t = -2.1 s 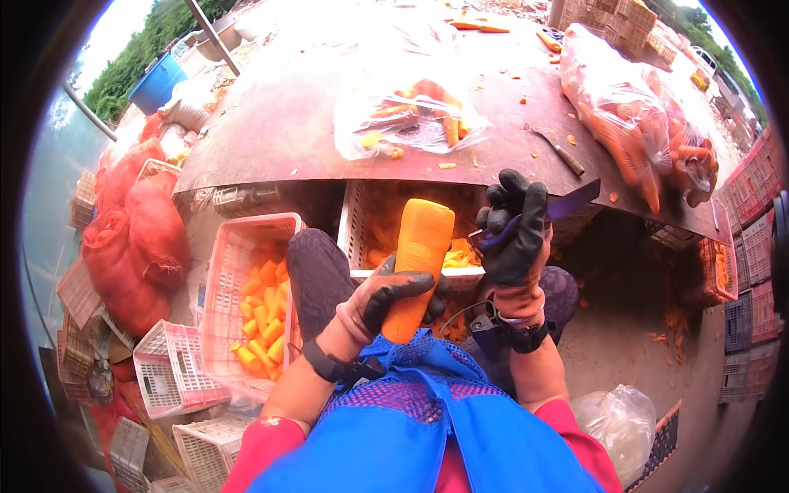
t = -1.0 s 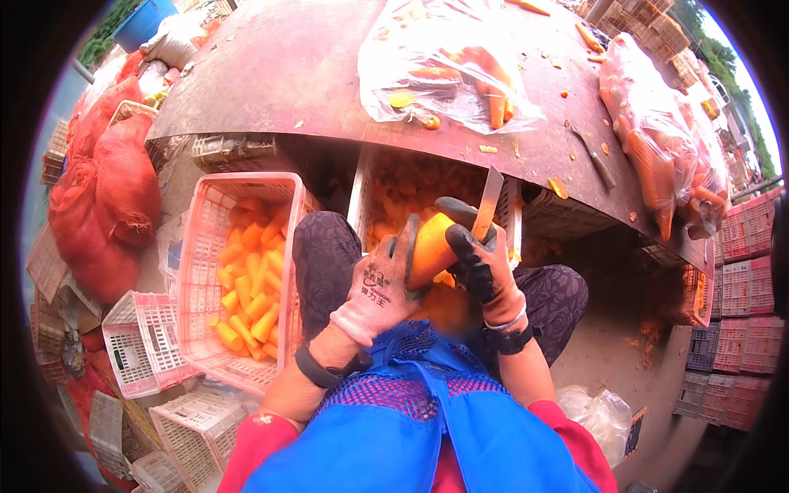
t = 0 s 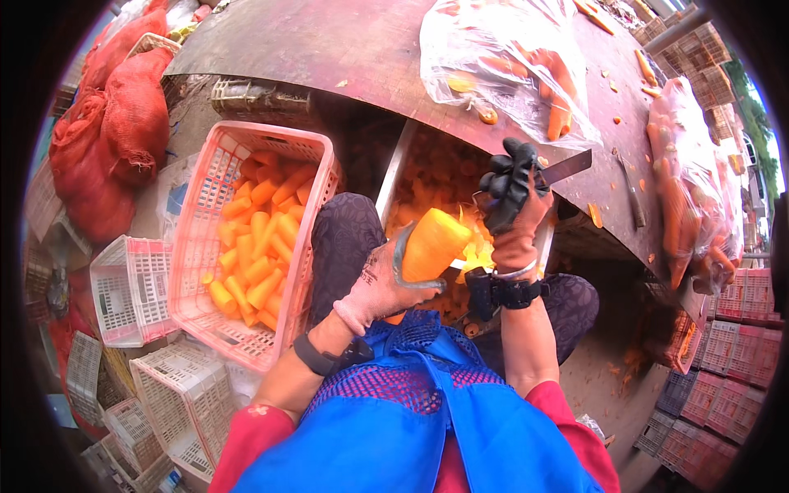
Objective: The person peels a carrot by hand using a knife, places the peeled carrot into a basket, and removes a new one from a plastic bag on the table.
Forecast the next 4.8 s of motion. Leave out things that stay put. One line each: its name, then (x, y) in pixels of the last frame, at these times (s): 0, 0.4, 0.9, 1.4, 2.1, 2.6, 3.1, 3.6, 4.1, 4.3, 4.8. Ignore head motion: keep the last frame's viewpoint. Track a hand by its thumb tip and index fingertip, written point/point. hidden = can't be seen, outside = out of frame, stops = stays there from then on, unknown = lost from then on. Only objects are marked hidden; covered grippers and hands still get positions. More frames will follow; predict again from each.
short thick peeled carrot: (427, 256) (321, 235) (241, 242) (266, 269) (216, 274) hidden hidden hidden hidden hidden hidden
long tapered carrot: (560, 108) (560, 108) (560, 108) (560, 108) (560, 108) (560, 108) (555, 118) (541, 142) (472, 267) (460, 295) (464, 256)
flat-bladed peeling knife: (538, 180) (472, 183) (280, 243) (287, 263) (319, 213) (358, 160) (584, 233) (588, 237) (586, 256) (608, 285) (540, 264)
left hand: (437, 286)/(426, 225) (320, 271)/(350, 216) (269, 268)/(247, 246) (286, 293)/(268, 273) (219, 292)/(235, 270) (260, 206)/(238, 175) (554, 124)/(536, 105) (518, 166)/(520, 159) (471, 268)/(478, 235) (469, 288)/(476, 255) (452, 302)/(453, 233)
right hand: (528, 155)/(504, 150) (454, 172)/(442, 163) (286, 250)/(281, 237) (293, 272)/(301, 264) (259, 275)/(259, 274) (340, 178)/(330, 181) (585, 218)/(562, 203) (590, 224)/(576, 207) (580, 242)/(565, 216) (606, 264)/(584, 227) (526, 261)/(531, 235)

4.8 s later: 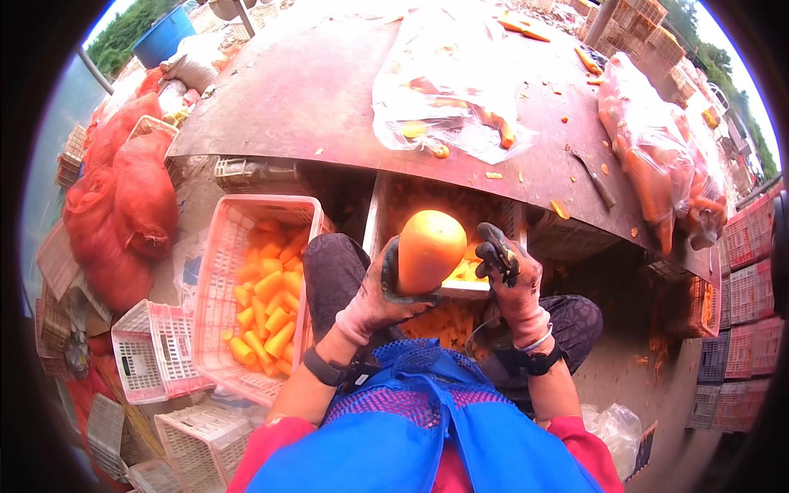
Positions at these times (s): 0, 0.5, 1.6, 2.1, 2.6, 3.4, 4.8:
long tapered carrot: (425, 259) (448, 253) (442, 253) (447, 249) (419, 232) (418, 289) (458, 250)
flat-bladed peeling knife: (503, 256) (486, 262) (466, 246) (454, 241) (486, 230) hidden (560, 235)
left hand: (430, 305)/(420, 249) (456, 291)/(449, 243) (439, 291)/(445, 249) (448, 289)/(454, 252) (424, 226)/(430, 223) (427, 276)/(433, 284) (417, 273)/(449, 270)
right hand: (490, 257)/(486, 234) (487, 268)/(483, 225) (452, 251)/(445, 229) (444, 254)/(437, 236) (474, 239)/(471, 235) (462, 244)/(461, 246) (549, 208)/(524, 197)

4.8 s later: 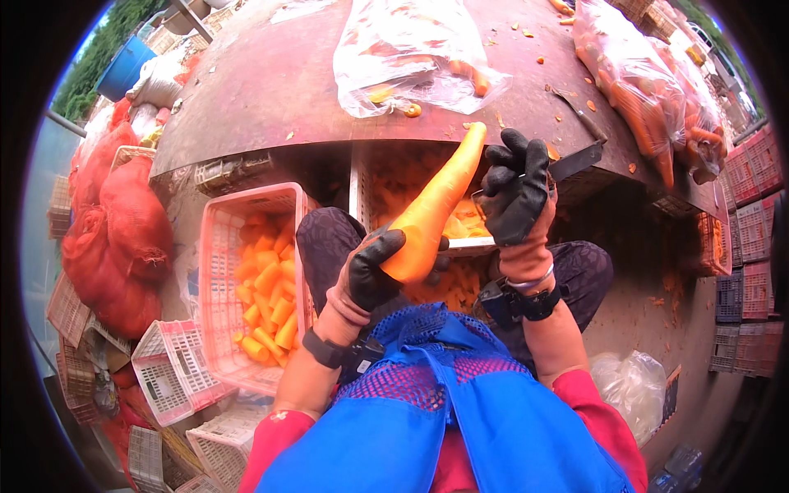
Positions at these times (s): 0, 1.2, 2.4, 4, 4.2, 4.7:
long tapered carrot: (436, 206) (417, 204) (408, 201) (403, 221) (412, 216) (412, 225)
flat-bladed peeling knife: (549, 175) (457, 212) (511, 146) (477, 198) (452, 220) (473, 165)
left hand: (398, 237)/(435, 230) (402, 232)/(413, 211) (369, 218)/(420, 207) (373, 224)/(420, 219) (404, 239)/(432, 228) (382, 224)/(441, 226)
right hand: (532, 147)/(502, 140) (428, 236)/(413, 208) (495, 132)/(477, 125) (453, 188)/(436, 183) (428, 223)/(411, 211) (463, 168)/(454, 135)

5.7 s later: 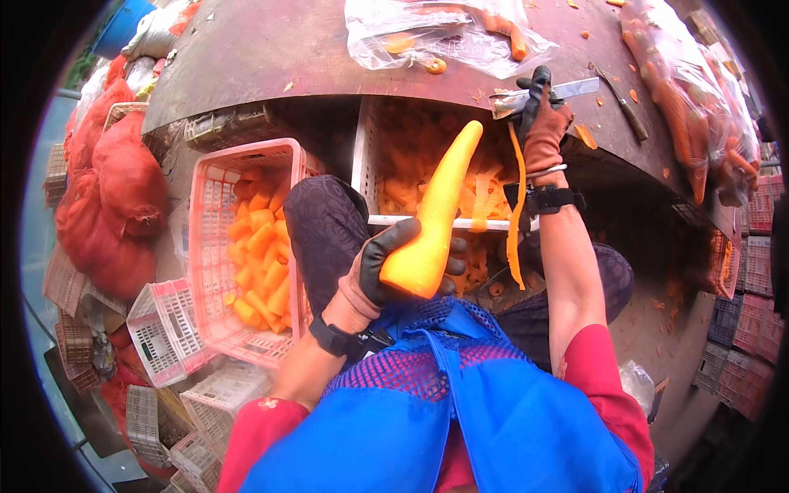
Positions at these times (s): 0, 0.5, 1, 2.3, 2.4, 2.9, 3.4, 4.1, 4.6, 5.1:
long tapered carrot: (435, 212) (406, 203) (406, 200) (421, 208) (398, 206) (411, 208) (406, 217) (418, 224) (429, 230) (424, 224)
flat-bladed peeling knife: (545, 96) (455, 197) (500, 148) (518, 95) (505, 124) (464, 190) (513, 118) (496, 153) (501, 136) (489, 178)
left hand: (411, 219)/(455, 225) (385, 211)/(420, 207) (379, 208)/(420, 206) (389, 208)/(448, 207) (370, 199)/(430, 191) (388, 203)/(433, 212) (378, 205)/(430, 211) (405, 216)/(444, 216) (442, 250)/(437, 209) (438, 248)/(418, 204)
right hand: (537, 83)/(532, 94) (428, 208)/(413, 201) (473, 152)/(463, 140) (499, 82)/(485, 88) (493, 109)/(475, 114) (443, 191)/(428, 196) (501, 97)/(488, 105) (490, 131)/(470, 141) (498, 119)/(486, 123) (488, 178)/(479, 163)

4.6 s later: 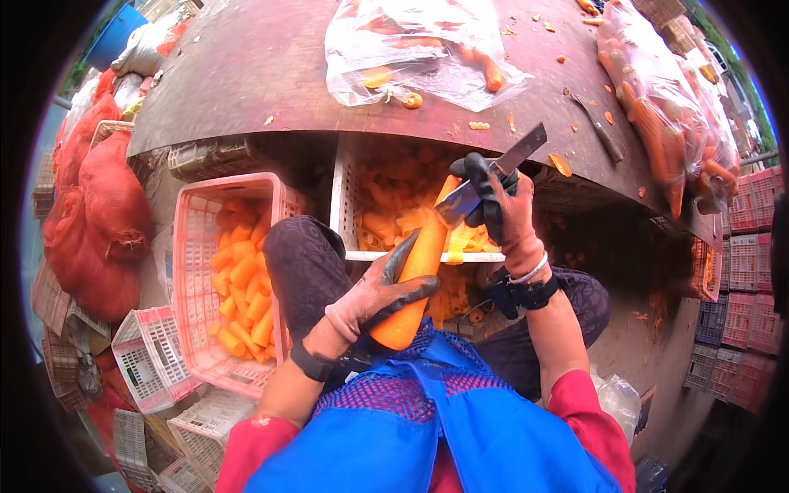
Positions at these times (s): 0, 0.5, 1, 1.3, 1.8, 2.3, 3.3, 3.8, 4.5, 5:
long tapered carrot: (418, 265) (413, 258) (346, 203) (384, 252) (425, 266) (421, 267) (432, 257) (420, 267) (382, 236) (416, 271)
flat-bladed peeling knife: (493, 174) (480, 214) (445, 236) (473, 206) (565, 200) (543, 195) (551, 197) (558, 165) (529, 201) (550, 209)
left hand: (430, 285)/(427, 243) (427, 282)/(408, 237) (376, 208)/(363, 166) (372, 254)/(385, 195) (414, 280)/(443, 279) (433, 304)/(433, 246) (428, 326)/(423, 231) (442, 295)/(433, 238) (405, 271)/(402, 203) (434, 276)/(442, 249)
right hand: (491, 158)/(480, 160) (479, 215)/(470, 200) (453, 210)/(419, 231) (483, 214)/(435, 206) (564, 170)/(538, 164) (549, 164)/(512, 150) (559, 171)/(529, 159) (571, 139)/(528, 127) (536, 170)/(509, 163) (567, 179)/(529, 161)

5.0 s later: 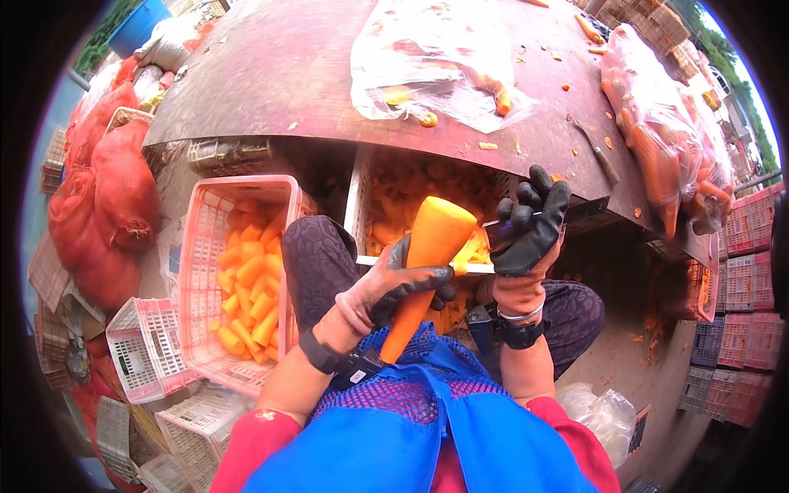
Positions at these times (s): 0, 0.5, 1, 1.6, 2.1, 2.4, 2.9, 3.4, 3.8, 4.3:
long tapered carrot: (423, 271) (415, 277) (403, 270) (401, 271) (406, 276) (377, 244) (232, 239) (205, 276) (221, 298) hidden
flat-bladed peeling knife: (546, 218) (523, 204) (533, 207) (475, 166) (498, 173) (502, 202) (289, 242) (240, 263) (276, 225) (348, 163)
left hand: (440, 275)/(447, 253) (437, 282)/(427, 245) (410, 268)/(426, 252) (417, 274)/(423, 260) (422, 292)/(416, 261) (398, 276)/(397, 236) (261, 266)/(238, 245) (225, 292)/(218, 276) (238, 317)/(231, 301) (260, 268)/(248, 244)
right hand: (561, 190)/(528, 175) (523, 177)/(494, 170) (544, 178)/(519, 171) (478, 147)/(460, 149) (491, 154)/(473, 155) (507, 181)/(493, 172) (287, 253)/(278, 232) (240, 265)/(236, 255) (253, 301)/(252, 299) (322, 179)/(317, 178)

